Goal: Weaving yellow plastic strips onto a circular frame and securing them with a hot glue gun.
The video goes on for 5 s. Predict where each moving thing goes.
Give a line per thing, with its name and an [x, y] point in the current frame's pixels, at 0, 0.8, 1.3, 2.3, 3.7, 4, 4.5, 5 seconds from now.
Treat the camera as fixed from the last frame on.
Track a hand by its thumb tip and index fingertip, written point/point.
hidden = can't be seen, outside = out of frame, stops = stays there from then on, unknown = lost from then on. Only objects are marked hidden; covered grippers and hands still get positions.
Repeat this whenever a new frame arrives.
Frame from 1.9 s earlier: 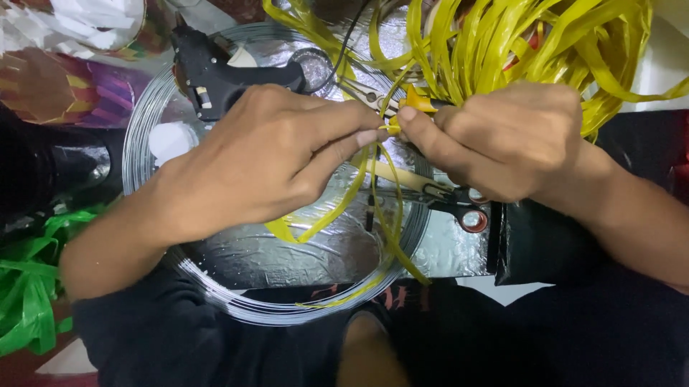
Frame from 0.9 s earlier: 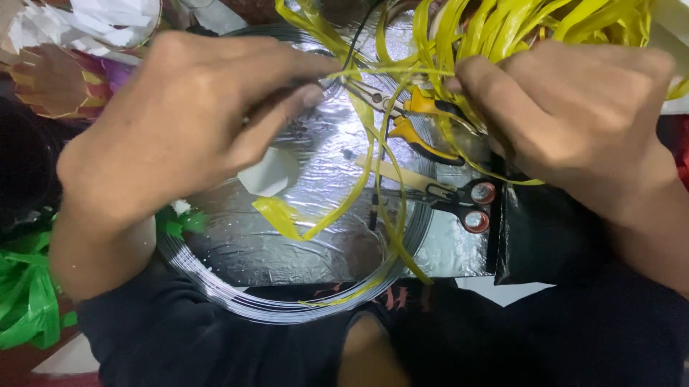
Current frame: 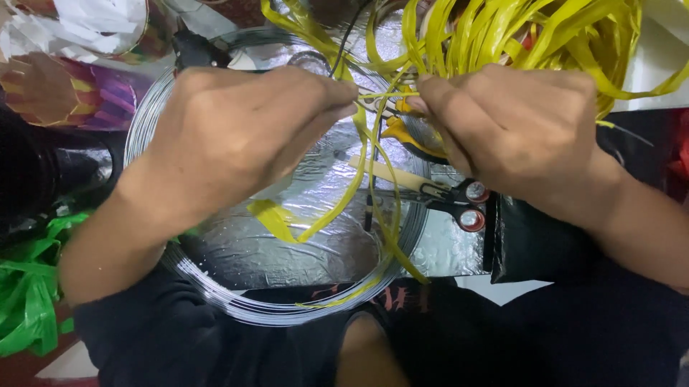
yellow-wrapped wire: [388, 96] [377, 98] [372, 122] [330, 78] [313, 55] [311, 45] [324, 80] [343, 90]
yellow-handled pliers: [403, 118] [403, 118] [403, 118] [403, 118] [515, 186] [468, 103] [417, 86] [406, 86]
left hand: [350, 108]/[342, 89] [327, 119]/[313, 126] [358, 138]/[373, 116] [338, 82]/[337, 50] [302, 60]/[331, 51] [293, 50]/[338, 39] [319, 80]/[341, 48] [339, 93]/[360, 59]
right hand: [413, 106]/[427, 83] [438, 87]/[445, 75] [444, 96]/[438, 74] [474, 217]/[463, 196] [566, 227]/[569, 203] [487, 147]/[493, 125] [440, 141]/[458, 118] [446, 132]/[441, 126]

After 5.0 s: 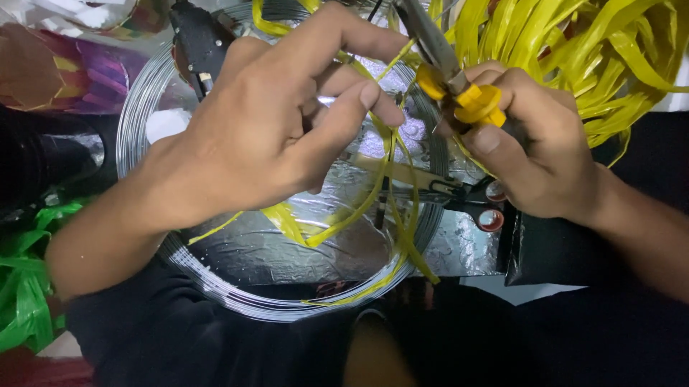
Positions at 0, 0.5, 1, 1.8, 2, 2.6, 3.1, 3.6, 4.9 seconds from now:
yellow-wrapped wire: [371, 86] [385, 93] [384, 86] [388, 86] [391, 86] [409, 119] [416, 127] hidden [386, 72]
yellow-handled pliers: [461, 91] [452, 87] [453, 85] [452, 84] [456, 82] [477, 97] [476, 98] [491, 94] [414, 135]
left hand: [370, 91]/[392, 49] [377, 103]/[400, 67] [377, 94]/[403, 56] [382, 95]/[407, 65] [381, 97]/[409, 62] [401, 134]/[425, 90] [403, 148]/[432, 101] [355, 85]/[408, 40] [295, 114]/[272, 94]
right hand: [478, 134]/[468, 124] [476, 127]/[451, 127] [482, 123]/[451, 125] [466, 122]/[467, 124] [451, 117]/[473, 77] [442, 117]/[456, 106] [434, 112]/[448, 104] [460, 138]/[447, 98] [520, 106]/[516, 85]

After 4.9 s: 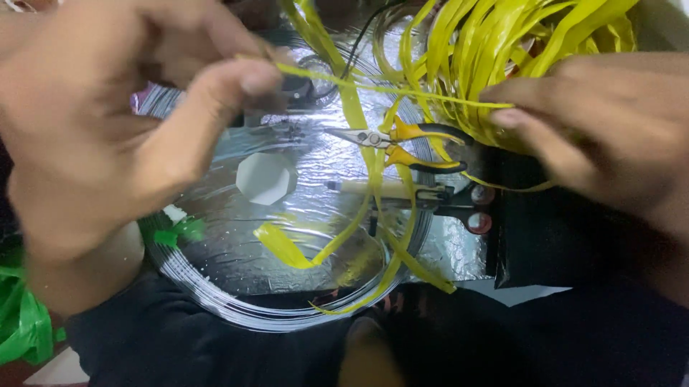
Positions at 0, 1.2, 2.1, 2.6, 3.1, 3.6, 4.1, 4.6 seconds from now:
yellow-wrapped wire: [371, 88] [416, 114] [400, 111] [396, 125] [410, 107] [413, 145] [365, 111] [363, 131]
short green plastic tube: hidden hidden hidden hidden hidden hidden [595, 232] [519, 195]
left hand: [292, 125]/[271, 108] [357, 130]/[377, 113] [314, 118]/[334, 125] [298, 136]/[337, 136] [290, 115]/[348, 111] [314, 137]/[345, 145] [334, 141]/[359, 115] [336, 174]/[398, 89]
right hand: [493, 117]/[488, 98] [462, 118]/[471, 95] [466, 107]/[465, 99] [440, 108]/[438, 114] [464, 105]/[462, 81] [478, 127]/[473, 98] [598, 263]/[598, 231] [533, 209]/[534, 188]

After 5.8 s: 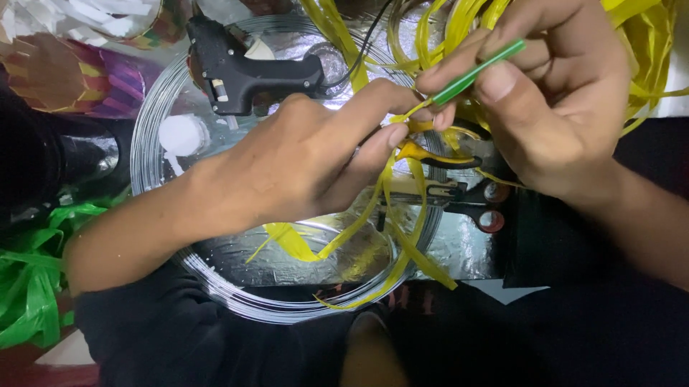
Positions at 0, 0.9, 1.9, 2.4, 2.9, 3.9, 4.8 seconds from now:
yellow-wrapped wire: [396, 120] [390, 113] hidden hidden hidden [241, 138] hidden
short green plastic tube: [477, 72] [449, 82] [452, 93] [451, 98] [464, 109] [361, 126] [298, 62]
black hot glue gun: [239, 73] [239, 73] [239, 73] [239, 73] [239, 73] hidden [385, 165]
left hand: [393, 138]/[413, 116] [399, 117]/[400, 88] [404, 113]/[405, 119] [403, 117]/[410, 112] [408, 123]/[416, 108] [269, 206]/[274, 194] [267, 111]/[273, 94]
right hand: [488, 75]/[493, 49] [459, 85]/[472, 61] [428, 108]/[426, 94] [419, 117]/[418, 95] [424, 110]/[429, 92] [298, 116]/[289, 112] [353, 133]/[374, 103]

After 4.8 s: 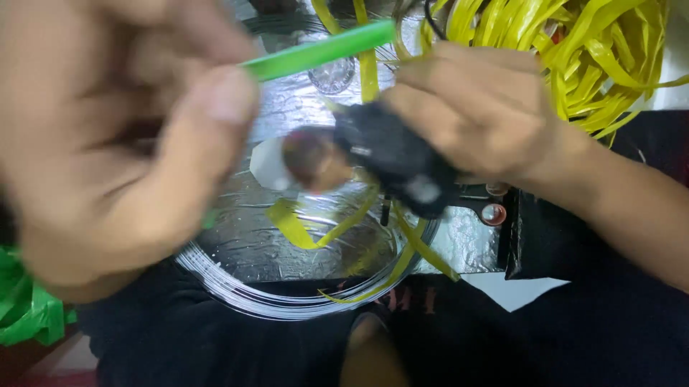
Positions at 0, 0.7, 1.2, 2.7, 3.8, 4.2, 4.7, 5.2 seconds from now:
yellow-wrapped wire: hidden [364, 116] hidden [11, 140] [192, 102] [178, 102] [220, 114] [180, 93]
short green plastic tube: [319, 52] [436, 99] [440, 95] [545, 34] [487, 73] [489, 81] [571, 32] [543, 48]
black hot glue gun: [396, 156] [526, 117] [551, 85] hidden [608, 76] [613, 79] hidden hidden
small multicoloured cardboard drum: [314, 159] hidden hidden [217, 48] [314, 98] [305, 93] [317, 92] [298, 86]
left hand: [289, 99]/[294, 83] [394, 110]/[395, 105] [398, 110]/[403, 102] [218, 35]/[155, 38] [286, 81]/[281, 93] [267, 76]/[263, 43] [291, 97]/[304, 108] [260, 46]/[249, 35]
right hand: [363, 126]/[384, 97] [428, 112]/[450, 93] [435, 100]/[473, 109] [553, 34]/[584, 23] [482, 74]/[486, 73] [482, 82]/[493, 75] [575, 30]/[597, 26] [556, 45]/[591, 33]

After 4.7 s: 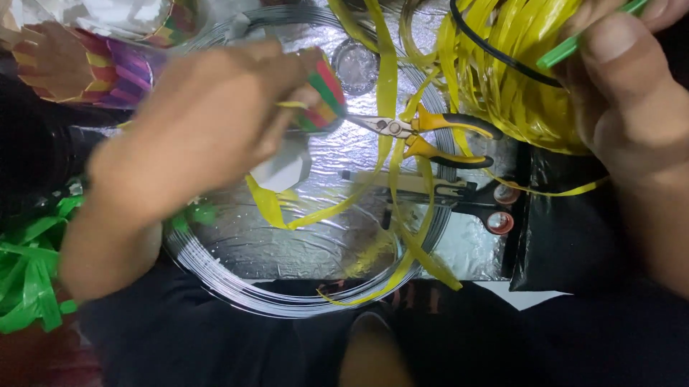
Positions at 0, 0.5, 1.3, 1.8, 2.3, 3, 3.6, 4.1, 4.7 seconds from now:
yellow-wrapped wire: [215, 113] [176, 89] [184, 82] [225, 67] [339, 165] [335, 110] [352, 73] [365, 89] [367, 91]
short green plastic tube: [590, 34] [558, 51] [455, 109] [438, 111] [409, 129] [426, 119] hidden hidden hidden
black hot glue gun: hidden hidden [567, 94] [532, 97] [510, 96] [562, 93] [507, 115] [498, 124] [498, 120]
small multicoloured cardboard drum: [317, 91] [298, 83] [300, 65] [283, 56] stops
left hand: [289, 96]/[303, 107] [259, 42]/[249, 30] [284, 60]/[253, 13] [274, 70]/[232, 24] [384, 140]/[372, 135] [351, 131]/[368, 102] [342, 86]/[367, 71] [356, 108]/[350, 100] [354, 109]/[352, 106]
right hand: [594, 33]/[620, 29] [572, 48]/[612, 36] [454, 108]/[484, 76] [434, 112]/[449, 81] [399, 141]/[426, 111] [430, 120]/[448, 115] [436, 114]/[458, 128] [444, 120]/[467, 127] [444, 121]/[470, 129]

